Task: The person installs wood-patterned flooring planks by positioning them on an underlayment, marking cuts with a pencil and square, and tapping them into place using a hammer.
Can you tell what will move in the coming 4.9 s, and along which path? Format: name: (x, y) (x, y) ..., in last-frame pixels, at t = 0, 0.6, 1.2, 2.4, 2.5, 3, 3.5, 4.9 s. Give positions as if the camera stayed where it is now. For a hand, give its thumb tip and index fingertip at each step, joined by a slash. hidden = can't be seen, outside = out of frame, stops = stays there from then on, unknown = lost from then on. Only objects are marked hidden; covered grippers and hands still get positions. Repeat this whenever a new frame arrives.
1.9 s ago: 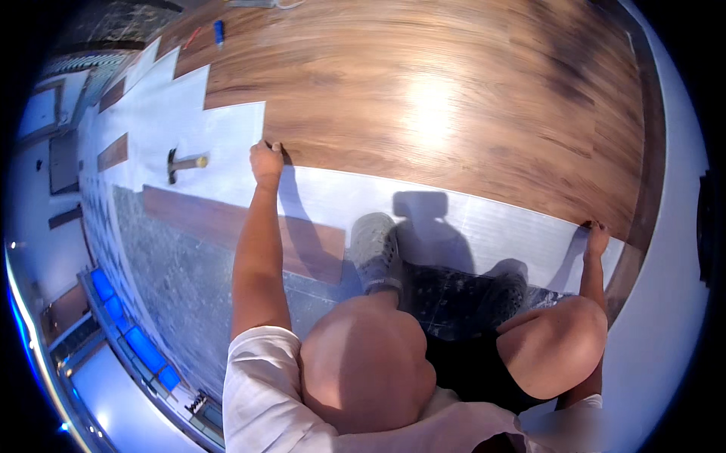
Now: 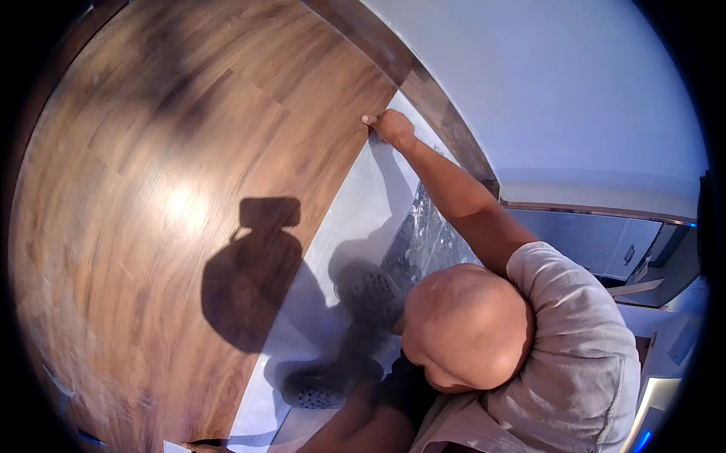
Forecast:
wood-patterned flooring plank: (270, 247) (282, 249) (275, 249) (247, 289) (245, 283) (245, 276) (260, 264) (263, 257)
left hand: (188, 430)/(185, 432) (181, 439)/(196, 442) (199, 441)/(193, 445) (183, 426)/(198, 429) (182, 424)/(196, 428) (181, 426)/(195, 429) (185, 415)/(193, 413) unknown
right hand: (372, 117)/(384, 134) (380, 107)/(385, 118) (363, 111)/(369, 129) (374, 101)/(380, 119) (375, 100)/(380, 118) (368, 103)/(375, 120) (370, 113)/(371, 116) (366, 116)/(374, 131)

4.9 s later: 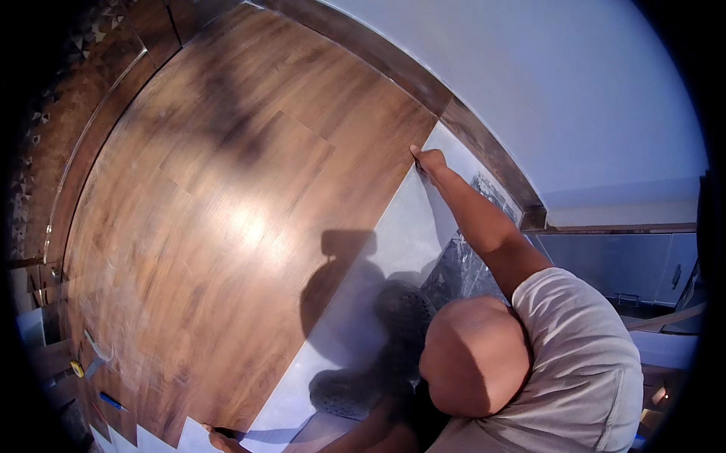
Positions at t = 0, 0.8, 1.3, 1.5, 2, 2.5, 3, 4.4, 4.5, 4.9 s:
wood-patterned flooring plank: (312, 277) (318, 264) (318, 275) (314, 277) (317, 276) (312, 277) (316, 262) (298, 289) stops
right hand: (410, 146)/(418, 162) (413, 147)/(417, 162) (417, 145)/(419, 159) (414, 146)/(420, 162) (414, 145)/(419, 162) (410, 145)/(414, 162) (399, 141)/(411, 148) (319, 161)/(317, 129) (338, 180)/(336, 151) (323, 169)/(322, 137)

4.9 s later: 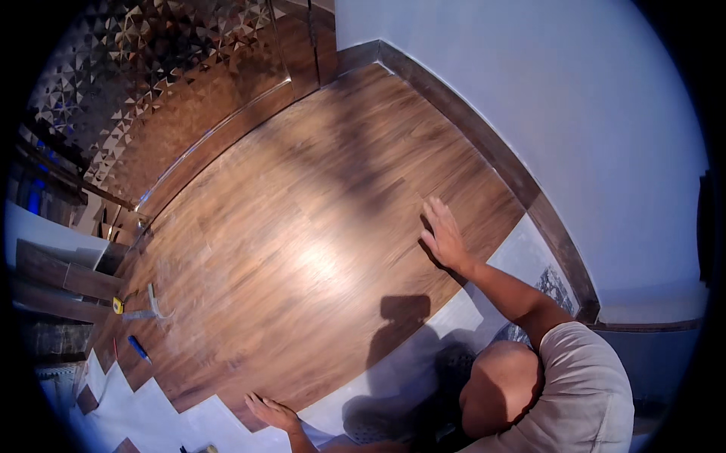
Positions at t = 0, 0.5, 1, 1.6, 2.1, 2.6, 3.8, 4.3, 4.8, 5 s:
left hand: (265, 399)/(252, 395) (271, 399)/(259, 392) (273, 394)/(257, 390) (277, 390)/(260, 388) (276, 386)/(258, 384) (287, 380)/(287, 374) unknown
right hand: (426, 235)/(431, 208) (437, 251)/(437, 227) (423, 228)/(424, 204) (431, 257)/(429, 235) (435, 252)/(433, 231) (424, 224)/(424, 220) outside outside unknown

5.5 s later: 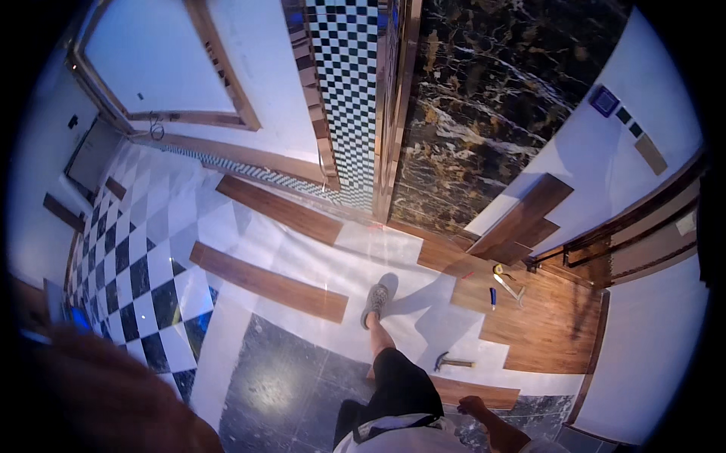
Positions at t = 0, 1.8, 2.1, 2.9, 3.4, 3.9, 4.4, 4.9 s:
wood-patterned flooring plank: (279, 210) (299, 214) (298, 214) (293, 213) (294, 216) (324, 240) (348, 236) (346, 245)
red pencil: (377, 226) (377, 226) (367, 229) (339, 234) (339, 232) (382, 259) (411, 260) (409, 240)
left hand: (229, 451)/(215, 385) (346, 229)/(346, 222) (341, 228)/(342, 221) (336, 224)/(334, 220) (279, 224)/(281, 223) (283, 241)/(285, 238) (319, 241)/(319, 239) (315, 242)/(317, 240)
right hand: (456, 408)/(459, 410) (372, 244)/(373, 241) (372, 242)/(373, 240) (333, 240)/(334, 239) (335, 241)/(337, 241) (377, 267)/(380, 268) (406, 266)/(409, 266) (404, 243)/(409, 246)

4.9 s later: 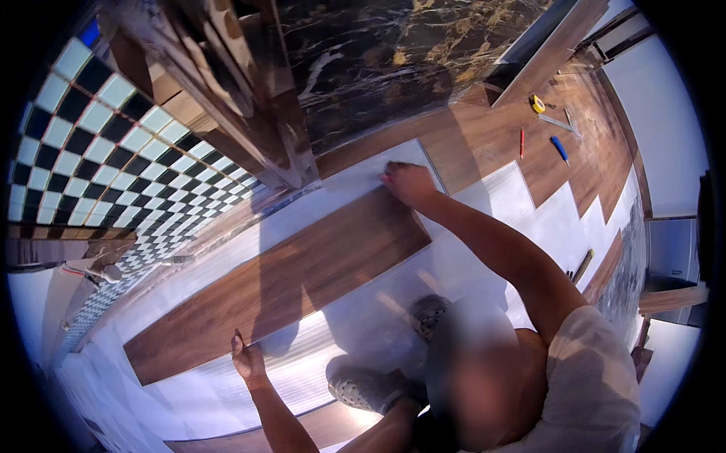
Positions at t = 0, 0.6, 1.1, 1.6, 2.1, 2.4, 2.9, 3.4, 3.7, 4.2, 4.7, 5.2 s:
wood-patterned flooring plank: (284, 283) (282, 284) (290, 278) (302, 259) (302, 259) (302, 259) (302, 259) (302, 259) (302, 259) (302, 259) (296, 271) (325, 279)
red pencil: (390, 168) (349, 163) (389, 198) (432, 238) stops
left hand: (239, 338)/(238, 329) (234, 340)/(234, 330) (233, 338)/(241, 336) (301, 264)/(302, 253) (349, 176)/(349, 160) (347, 174)/(348, 157) (340, 174)/(348, 154) (343, 177)/(345, 163) (355, 190)/(357, 177) (357, 204)/(356, 186) (353, 200)/(349, 183) (335, 216)/(322, 190)
right hand: (382, 180)/(394, 178) (345, 169)/(354, 168) (387, 210)/(398, 205) (462, 196)/(461, 199) (464, 190)/(465, 193) (465, 186)/(463, 187) (466, 195)/(466, 197) (466, 180)/(467, 174) (422, 161)/(431, 139) (415, 205)/(419, 186) (406, 209)/(413, 207) (412, 225)/(421, 229)

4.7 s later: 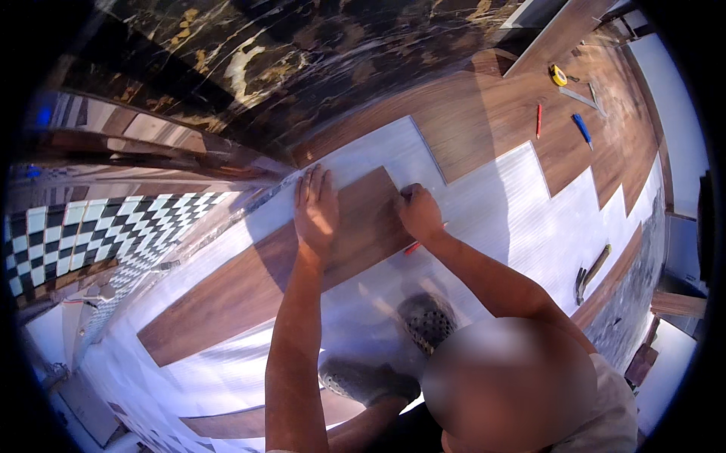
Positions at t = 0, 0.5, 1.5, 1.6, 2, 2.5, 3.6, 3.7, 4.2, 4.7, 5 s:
wood-patterned flooring plank: (275, 272) (302, 281) (291, 293) (289, 297) (294, 279) (285, 266) (237, 388) (240, 389) (247, 399) (276, 439) outside
left hand: (334, 192)/(328, 173) (318, 207)/(302, 181) (279, 260)/(260, 234) (259, 295)/(244, 272) (220, 345)/(228, 336) (218, 342)/(216, 329) (252, 402)/(250, 397) (255, 404)/(254, 400) (281, 393)/(281, 389) (337, 442)/(342, 435) outside
right hand: (398, 197)/(407, 194) (402, 217)/(414, 219) (410, 233)/(418, 234) (409, 233)/(416, 234) (404, 219)/(413, 218) (425, 170)/(430, 168) (341, 279)/(347, 269) (338, 282)/(344, 271) (323, 333)/(325, 308) (349, 362)/(350, 357) (388, 356)/(388, 346)

